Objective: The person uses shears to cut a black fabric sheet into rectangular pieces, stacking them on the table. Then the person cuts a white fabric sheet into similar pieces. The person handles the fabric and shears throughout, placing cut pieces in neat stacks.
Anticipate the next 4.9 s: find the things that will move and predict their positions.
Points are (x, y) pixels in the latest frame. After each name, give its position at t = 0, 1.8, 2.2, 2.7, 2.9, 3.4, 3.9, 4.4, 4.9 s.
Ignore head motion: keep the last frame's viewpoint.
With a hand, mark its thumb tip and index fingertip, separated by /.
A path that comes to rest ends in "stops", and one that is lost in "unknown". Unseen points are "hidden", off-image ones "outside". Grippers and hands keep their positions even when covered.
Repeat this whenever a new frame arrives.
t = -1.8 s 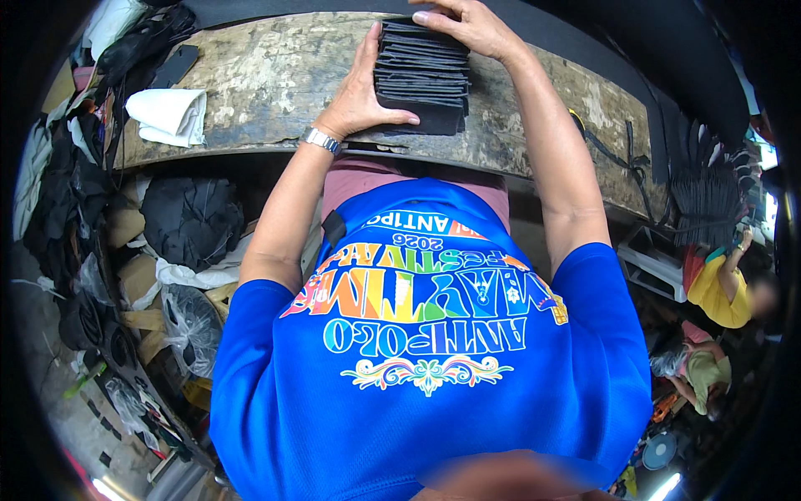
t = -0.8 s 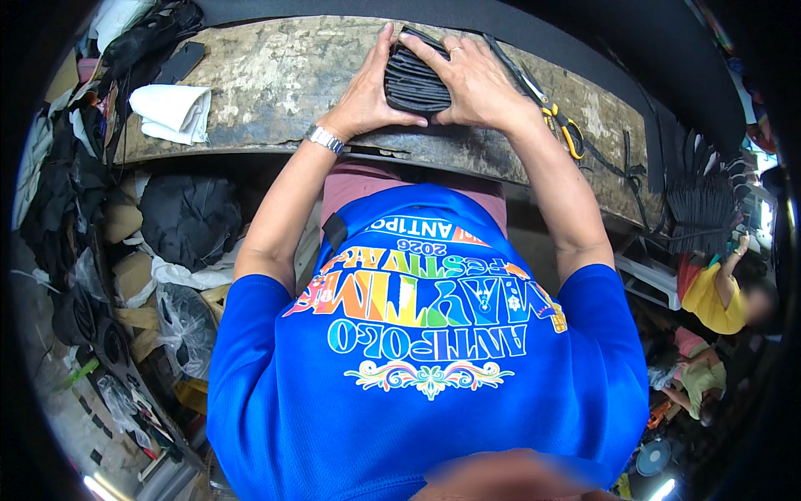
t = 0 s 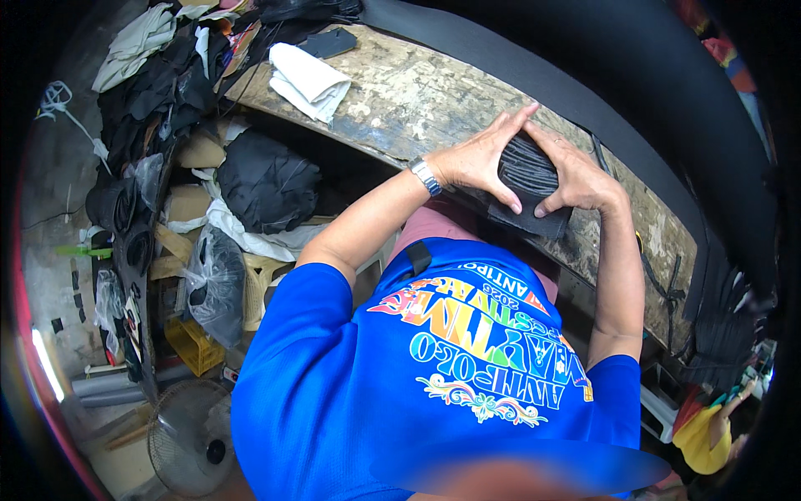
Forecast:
stack of black fabric pieces: (531, 178) (391, 54) (391, 54) (391, 54) (394, 51) (390, 54) stops
thin black fabric scrap: hidden hidden (376, 109) (394, 143) (394, 143) (394, 143) (394, 143) (395, 141) (369, 168)
left hand: (516, 210)/(532, 100) (378, 71)/(361, 73) (372, 123)/(364, 125) (392, 88)/(379, 67) (386, 76)/(389, 56) (368, 73)/(376, 52) (392, 77)/(394, 71) (403, 166)/(380, 161) (368, 190)/(362, 184)
right hand: (543, 211)/(526, 120) (548, 180)/(562, 158) (549, 179)/(563, 159) (549, 179)/(563, 159) (549, 179)/(564, 159) (549, 179)/(564, 159) (549, 178)/(564, 158) (533, 175)/(553, 146) (409, 212)/(399, 173)

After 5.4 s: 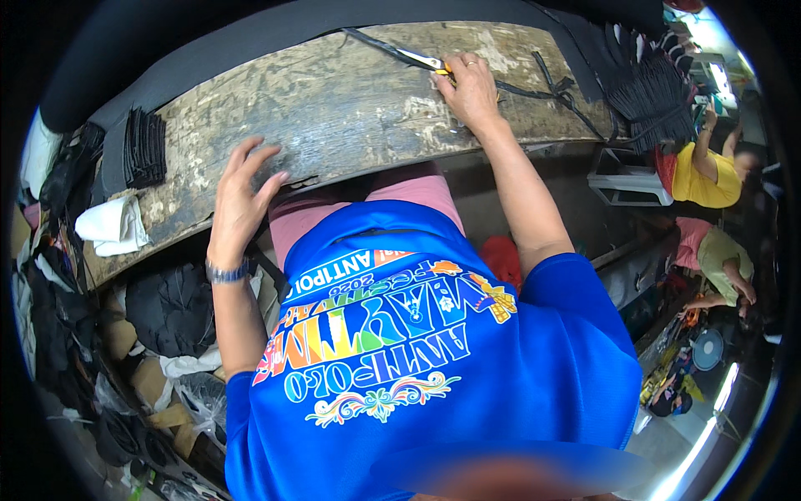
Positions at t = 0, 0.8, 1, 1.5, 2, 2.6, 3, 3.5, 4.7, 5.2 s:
yellow-handled shears: (441, 68) (559, 62) (565, 76) stops
long white fabric sheet: (113, 225) (113, 225) (113, 225) (113, 225) (113, 225) (122, 218) (101, 294) (354, 81) (388, 77) (392, 78)
left hand: (280, 179)/(271, 148) (318, 133)/(299, 96) (317, 133)/(299, 96) (320, 132)/(302, 96) (298, 129)/(292, 113) (118, 220)/(114, 227) (118, 301)/(107, 287) (333, 144)/(326, 121) (355, 128)/(317, 87) (355, 128)/(325, 90)
right hand: (436, 78)/(446, 58) (550, 63)/(564, 57) (495, 56)/(509, 36) (423, 121)/(424, 77) (327, 112)/(311, 74) (337, 105)/(337, 92) (333, 106)/(334, 95) (420, 69)/(424, 68) (457, 90)/(484, 69) (459, 90)/(488, 70)

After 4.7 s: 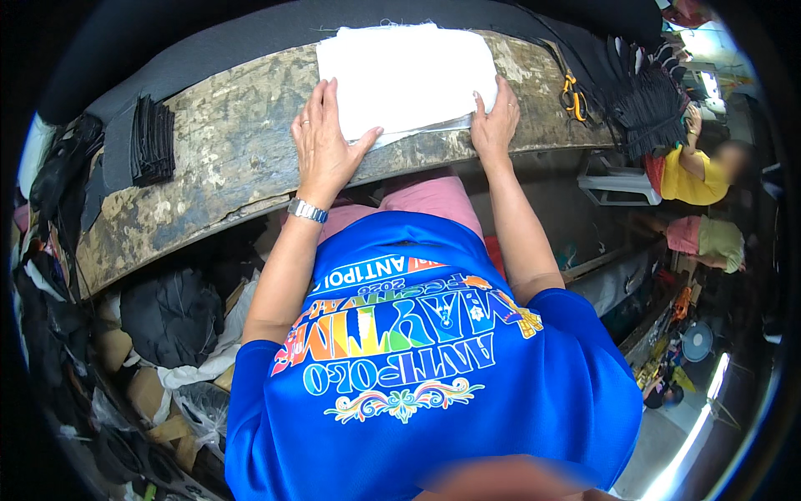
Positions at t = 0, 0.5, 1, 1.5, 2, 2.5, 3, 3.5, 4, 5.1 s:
long white fabric sheet: (407, 80) (412, 83) (406, 77) (402, 75) (398, 73) (412, 42) (439, 61) (437, 59) (442, 61) (405, 85)
left hand: (376, 131)/(338, 87) (375, 131)/(346, 90) (404, 140)/(388, 87) (411, 108)/(410, 70) (415, 94)/(408, 75) (341, 41)/(341, 31) (364, 109)/(354, 93) (365, 116)/(352, 94) (364, 112)/(349, 90) (316, 142)/(306, 111)
right hand: (472, 97)/(499, 77) (473, 97)/(501, 78) (468, 94)/(498, 76) (470, 92)/(505, 77) (463, 87)/(491, 72) (540, 64)/(548, 46) (447, 102)/(454, 71) (411, 87)/(409, 71) (532, 43)/(528, 37) (438, 92)/(453, 55)

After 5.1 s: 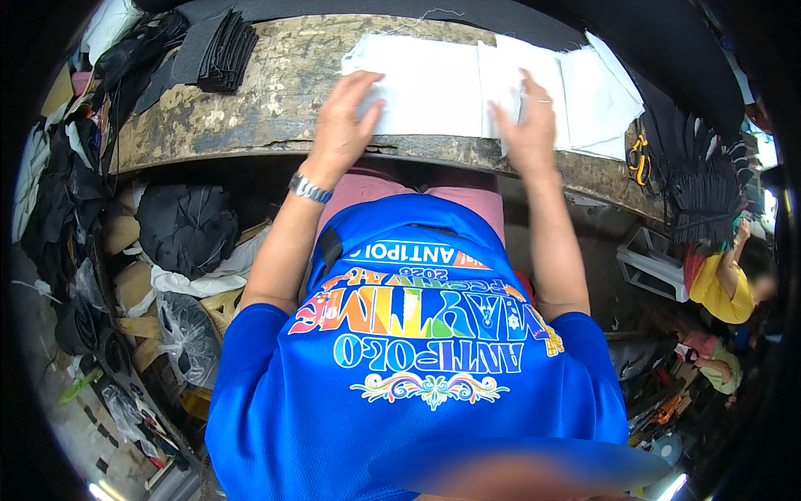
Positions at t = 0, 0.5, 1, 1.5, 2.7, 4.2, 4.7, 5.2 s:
yellow-handled shears: (640, 148) (640, 148) (640, 148) (640, 148) (549, 160) (478, 163) stops
left hand: (377, 107)/(377, 74) (403, 116)/(408, 83) (399, 96)/(393, 55) (375, 94)/(370, 54) (419, 124)/(424, 108) (421, 127)/(429, 118) (412, 118)/(418, 109) (421, 122)/(432, 109)
right hand: (509, 103)/(534, 72) (613, 111)/(628, 93) (489, 93)/(517, 66) (607, 118)/(613, 112) (561, 180)/(542, 186) (493, 178)/(489, 205) (497, 176)/(491, 202) (501, 177)/(486, 198)

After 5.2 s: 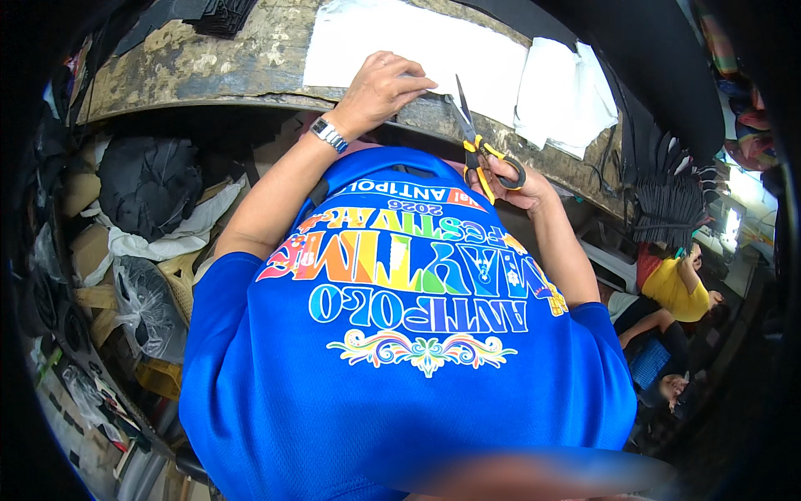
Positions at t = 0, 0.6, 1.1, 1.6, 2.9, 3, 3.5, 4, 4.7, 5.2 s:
yellow-handled shears: (474, 144) (463, 120) (458, 112) (452, 98) (440, 58) (440, 55) (426, 74) (414, 82) (408, 91) (400, 7)
long white fabric sheet: (468, 69) (468, 67) (469, 67) (465, 65) (465, 57) (469, 55) (520, 76) stops
white fabric piece: hidden hidden hidden hidden hidden hidden (341, 52) (350, 55) (315, 47) (307, 51)
left hand: (419, 93)/(432, 83) (418, 95)/(436, 83) (422, 96)/(437, 86) (419, 93)/(435, 84) (414, 98)/(429, 90) (413, 102)/(427, 94) (355, 114)/(363, 110) (340, 87)/(323, 82) (346, 75)/(350, 54) (362, 65)/(364, 37)
right hand: (490, 155)/(470, 172) (472, 134)/(464, 154) (471, 121)/(463, 144) (462, 106)/(457, 126) (440, 67)/(437, 84) (438, 62)/(436, 79) (421, 96)/(434, 105) (424, 88)/(418, 101) (422, 98)/(417, 126) (380, 47)/(411, 38)

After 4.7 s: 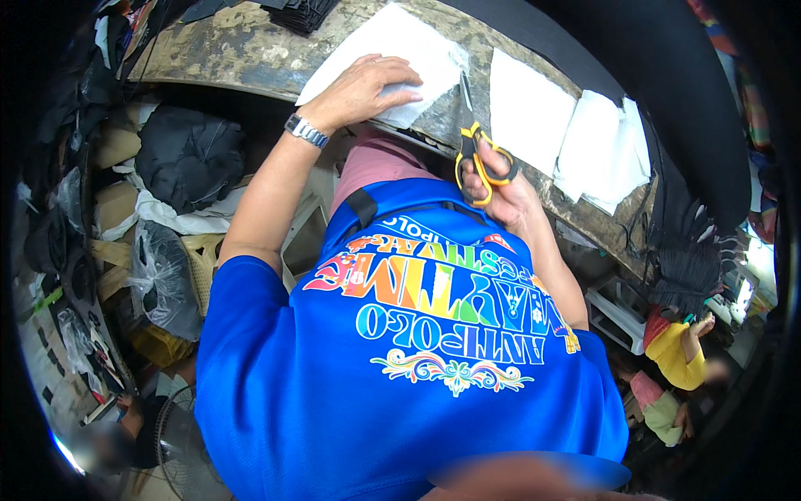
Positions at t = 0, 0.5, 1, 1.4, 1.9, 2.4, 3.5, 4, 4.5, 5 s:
yellow-handled shears: (472, 132) (477, 46) (489, 49) (469, 48) (482, 128) (494, 164) (488, 149) (482, 145) (483, 149) (488, 159)
white fabric piece: (386, 65) (377, 67) (385, 70) (380, 67) (379, 67) (385, 72) (389, 68) (397, 72) stops
left hand: (411, 100)/(418, 79) (427, 92)/(434, 65) (433, 96)/(441, 59) (440, 97)/(442, 61) (436, 119)/(441, 89) (439, 121)/(442, 88) (441, 110)/(445, 93) (442, 115)/(447, 109) (448, 116)/(452, 107) (450, 117)/(455, 108)
right hand: (481, 139)/(471, 164) (449, 80)/(479, 77) (473, 77)/(487, 79) (468, 78)/(486, 81) (480, 154)/(484, 161) (501, 175)/(498, 203) (495, 165)/(497, 190) (486, 156)/(486, 184) (484, 158)/(483, 186) (486, 170)/(490, 197)

